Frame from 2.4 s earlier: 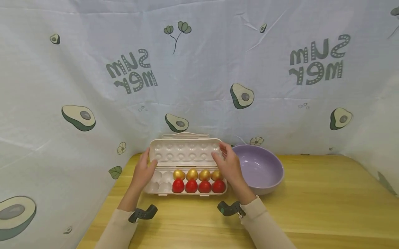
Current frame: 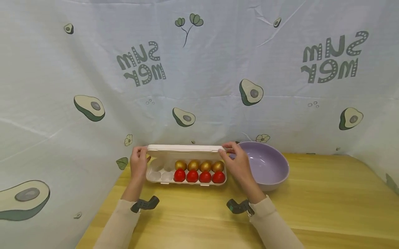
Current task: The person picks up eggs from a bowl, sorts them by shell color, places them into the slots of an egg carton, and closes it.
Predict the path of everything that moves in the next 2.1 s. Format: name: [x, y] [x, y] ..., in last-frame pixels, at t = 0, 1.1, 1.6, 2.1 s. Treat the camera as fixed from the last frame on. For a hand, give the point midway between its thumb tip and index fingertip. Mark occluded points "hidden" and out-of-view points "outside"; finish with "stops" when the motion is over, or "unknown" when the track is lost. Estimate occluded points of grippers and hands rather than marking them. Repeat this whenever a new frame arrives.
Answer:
left hand: [152, 149] [166, 174] [166, 178] unknown
right hand: [228, 150] [220, 180] [219, 182] unknown

